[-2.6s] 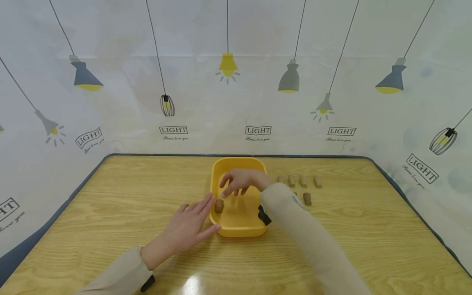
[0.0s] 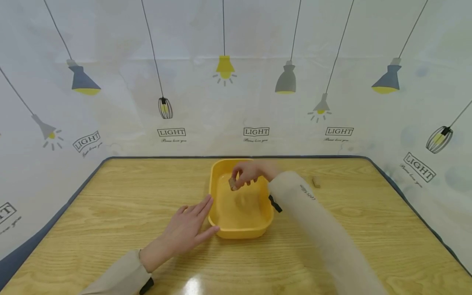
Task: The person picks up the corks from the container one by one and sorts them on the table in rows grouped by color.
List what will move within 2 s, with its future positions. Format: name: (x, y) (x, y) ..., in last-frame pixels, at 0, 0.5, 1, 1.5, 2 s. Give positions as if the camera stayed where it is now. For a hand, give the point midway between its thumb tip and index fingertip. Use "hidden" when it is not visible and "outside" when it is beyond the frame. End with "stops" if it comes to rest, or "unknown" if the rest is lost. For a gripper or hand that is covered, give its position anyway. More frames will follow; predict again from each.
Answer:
brown cork: (232, 184) (252, 182) (275, 181) (312, 188) (321, 199)
right hand: (235, 184) (253, 181) (275, 181) (309, 186) (318, 195)

